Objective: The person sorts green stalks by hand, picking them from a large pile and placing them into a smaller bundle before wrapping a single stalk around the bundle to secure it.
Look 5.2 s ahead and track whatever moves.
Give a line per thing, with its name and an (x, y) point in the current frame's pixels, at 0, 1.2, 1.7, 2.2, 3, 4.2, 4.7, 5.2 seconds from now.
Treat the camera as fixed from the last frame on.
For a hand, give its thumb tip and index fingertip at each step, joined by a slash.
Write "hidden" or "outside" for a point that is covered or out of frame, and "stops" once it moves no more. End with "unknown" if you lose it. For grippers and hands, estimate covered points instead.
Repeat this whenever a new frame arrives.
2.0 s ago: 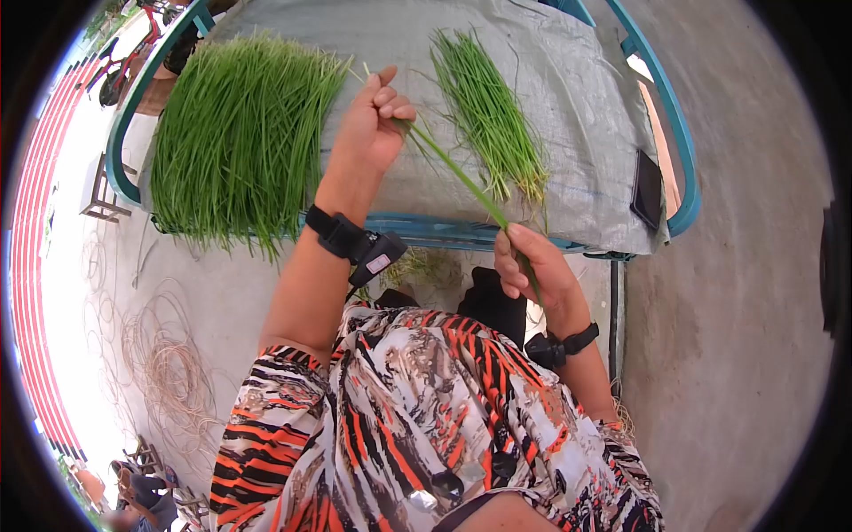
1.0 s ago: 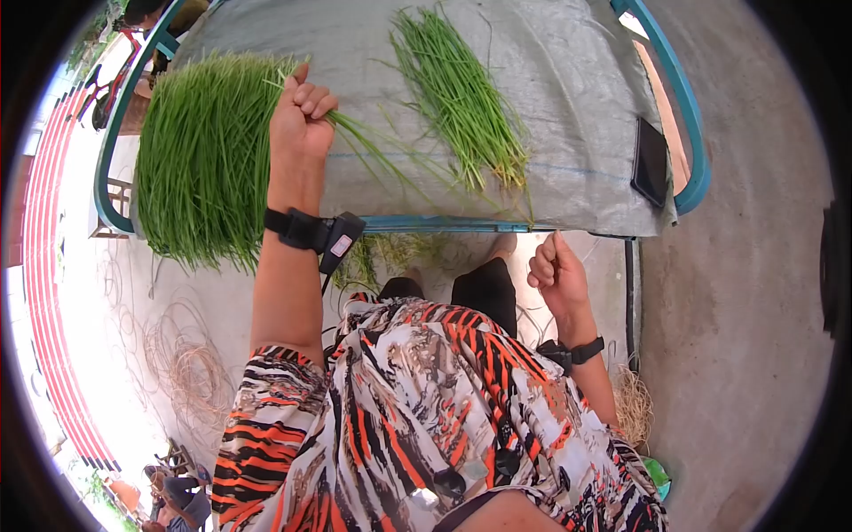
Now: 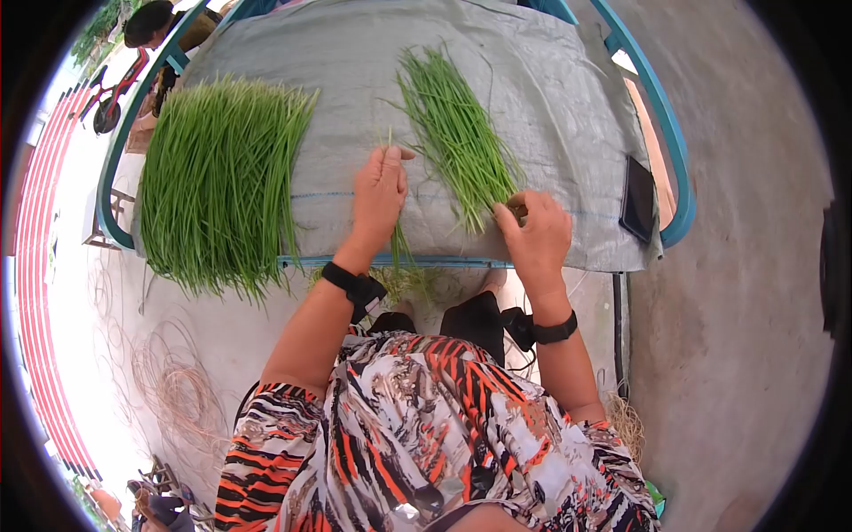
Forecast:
small bunch of green stalks: (395, 213) (386, 218) (414, 195) (442, 176) (443, 180) (442, 219) (443, 217) (303, 203)
single green stalk: hidden hidden hidden hidden hidden (499, 150) (622, 141) (484, 144)
left hand: (398, 151)/(412, 158) (381, 149)/(399, 158) (467, 169)/(472, 156) (497, 159)/(491, 151) (497, 161)/(494, 154) (485, 207)/(499, 183) (481, 207)/(496, 185) (254, 138)/(274, 111)
right hand: (505, 209)/(516, 209) (531, 200)/(532, 187) (526, 196)/(529, 181) (533, 203)/(534, 191) (541, 178)/(538, 172) (549, 178)/(527, 181) (654, 212)/(630, 197) (544, 187)/(518, 191)

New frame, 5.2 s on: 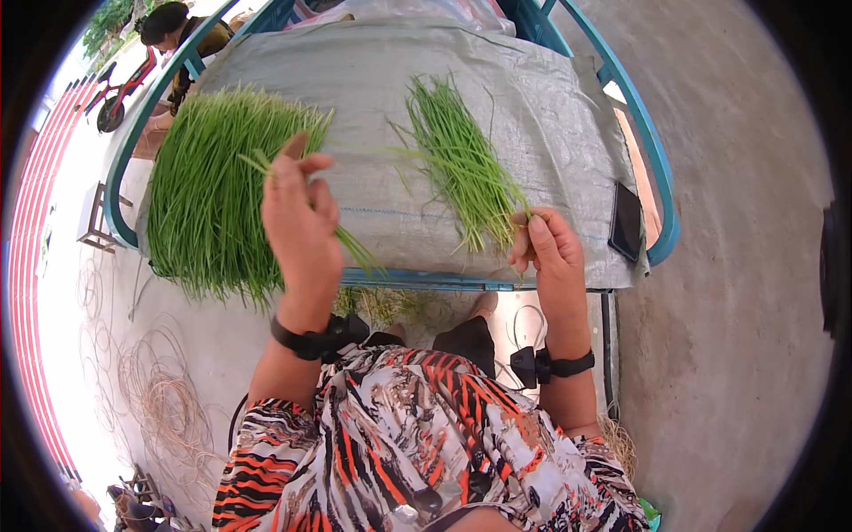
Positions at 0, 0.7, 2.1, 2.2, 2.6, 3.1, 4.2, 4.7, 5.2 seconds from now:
small bunch of green stalks: (326, 223) (413, 258) (317, 220) (325, 220) (334, 232) (369, 255) (441, 296) (466, 283) (468, 284)
single green stalk: (486, 180) hidden (394, 236) (406, 245) (423, 258) (459, 263) hidden hidden hidden
left hand: (287, 161)/(304, 138) (433, 265)/(457, 251) (263, 182)/(284, 175) (255, 185)/(273, 174) (266, 191)/(275, 190) (302, 197)/(315, 199) (456, 245)/(463, 250) (505, 243)/(506, 249) (495, 233)/(502, 238)
right hand: (538, 218)/(515, 221) (473, 264)/(468, 265) (495, 282)/(486, 304) (507, 284)/(496, 308) (521, 282)/(507, 305) (559, 271)/(541, 294) (561, 249)/(559, 243) (533, 274)/(524, 264) (519, 296)/(519, 300)

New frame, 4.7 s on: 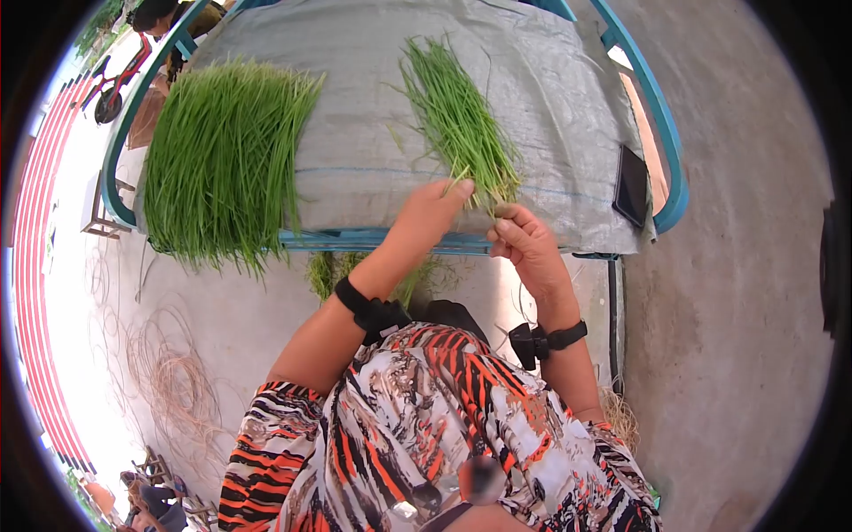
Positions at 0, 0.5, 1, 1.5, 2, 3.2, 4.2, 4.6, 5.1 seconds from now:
small bunch of green stalks: (429, 233) (429, 232) (424, 246) (413, 246) (391, 224) (294, 168) (308, 180) (302, 172) (269, 166)
left hand: (470, 187)/(473, 196) (457, 174)/(467, 181) (456, 188)/(464, 194) (466, 245)/(493, 223) (432, 204)/(445, 191) (245, 111)/(268, 106) (272, 118)/(292, 115) (262, 112)/(281, 107) (218, 111)/(238, 103)
right hand: (503, 222)/(493, 213) (490, 250)/(491, 256) (480, 233)/(469, 246) (494, 234)/(485, 243) (518, 242)/(521, 224) (498, 250)/(490, 265) (453, 201)/(425, 226) (453, 212)/(437, 240) (485, 250)/(484, 266)

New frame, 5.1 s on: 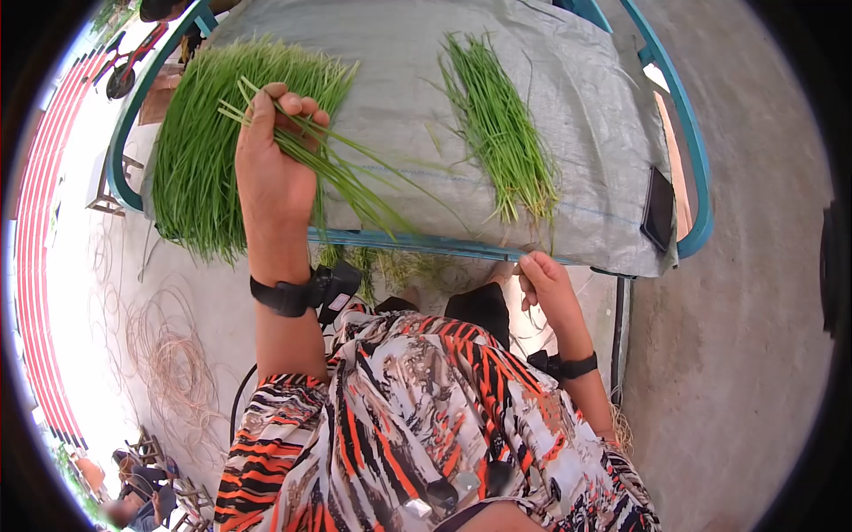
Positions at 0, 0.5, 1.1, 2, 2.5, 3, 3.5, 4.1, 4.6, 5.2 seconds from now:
small bunch of green stalks: (319, 162) (392, 191) (440, 217) (472, 245) (343, 184) (328, 193) (300, 205) (350, 232) (373, 220) (473, 226)
left hand: (260, 95)/(284, 88) (429, 139)/(438, 156) (494, 192)/(482, 190) (530, 230)/(541, 219) (275, 121)/(302, 120) (249, 135)/(273, 131) (190, 152)/(219, 137) (318, 142)/(348, 144) (389, 147)/(400, 154) (529, 227)/(545, 198)
right hand: (523, 257)/(520, 271) (526, 216)/(528, 219) (583, 236)/(568, 243) (511, 238)/(507, 209) (520, 208)/(515, 211) (552, 211)/(538, 232) (565, 232)/(556, 245) (507, 218)/(500, 207) (587, 195)/(583, 186) (574, 212)/(575, 193)

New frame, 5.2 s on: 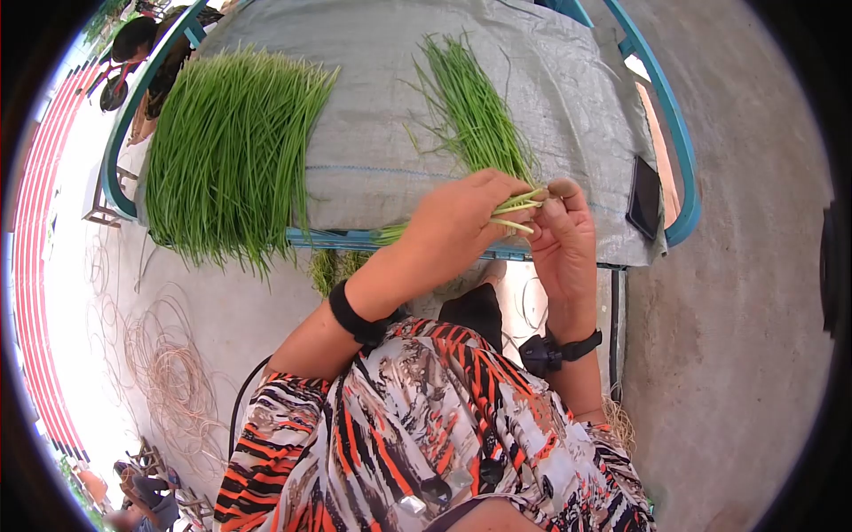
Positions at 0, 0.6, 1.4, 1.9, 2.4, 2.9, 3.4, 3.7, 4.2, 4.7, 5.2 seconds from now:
small bunch of green stalks: (453, 221) (453, 226) (412, 226) (392, 213) (419, 223) (438, 217) (381, 203) (380, 201) (381, 199) (386, 188) (382, 197)
single green stalk: hidden hidden (538, 202) (579, 203) (583, 244) (486, 218) (429, 187) (429, 184) (434, 183) hidden hidden
left hand: (508, 219)/(523, 190) (507, 217)/(504, 219) (457, 204)/(462, 204) (429, 179)/(431, 190) (479, 190)/(488, 187) (474, 157)/(490, 176) (365, 126)/(381, 126) (362, 125)/(378, 126) (364, 124)/(378, 124) (372, 123)/(385, 127) (371, 125)/(387, 129)
right hand: (554, 203)/(555, 184) (543, 210)/(533, 183) (626, 213)/(622, 204) (651, 221)/(645, 212) (637, 219)/(618, 209) (510, 184)/(484, 175) (493, 238)/(459, 249) (489, 250)/(461, 260) (496, 259)/(480, 271) (508, 249)/(506, 246) (545, 204)/(536, 213)

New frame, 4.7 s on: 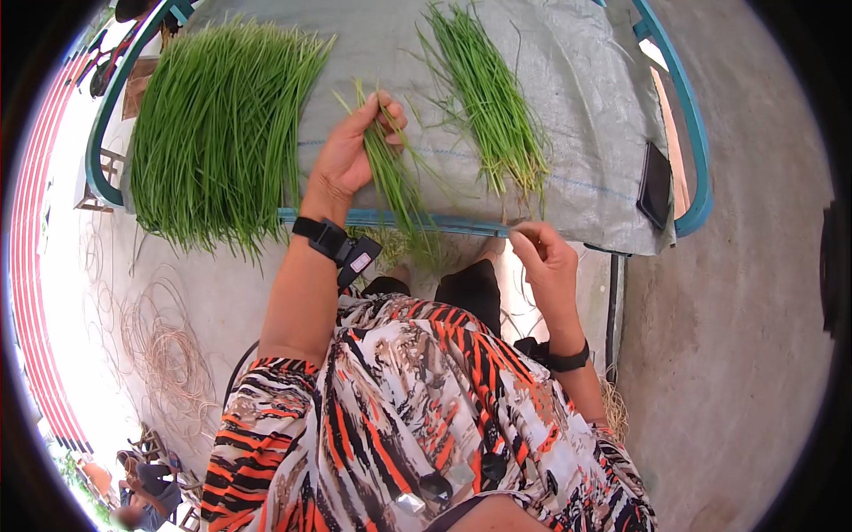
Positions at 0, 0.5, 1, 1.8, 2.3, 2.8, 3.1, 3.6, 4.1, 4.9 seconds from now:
small bunch of green stalks: (386, 166) (381, 177) (406, 175) (476, 207) (474, 224) (465, 221) (409, 183) (365, 158) (332, 159) (249, 99)
left hand: (371, 97)/(385, 101) (370, 99)/(388, 103) (429, 105)/(445, 106) (542, 202)/(550, 183) (538, 222)/(530, 219) (520, 176)/(527, 186) (411, 101)/(429, 103) (325, 95)/(342, 91) (293, 94)/(308, 89) (270, 39)/(255, 48)
right hand: (517, 236)/(514, 232) (559, 190)/(550, 200) (581, 204)/(571, 210) (579, 215)/(586, 206) (556, 219)/(558, 208) (520, 215)/(502, 202) (518, 221)/(501, 241) (519, 238)/(508, 258) (562, 215)/(546, 237) (506, 252)/(502, 235)

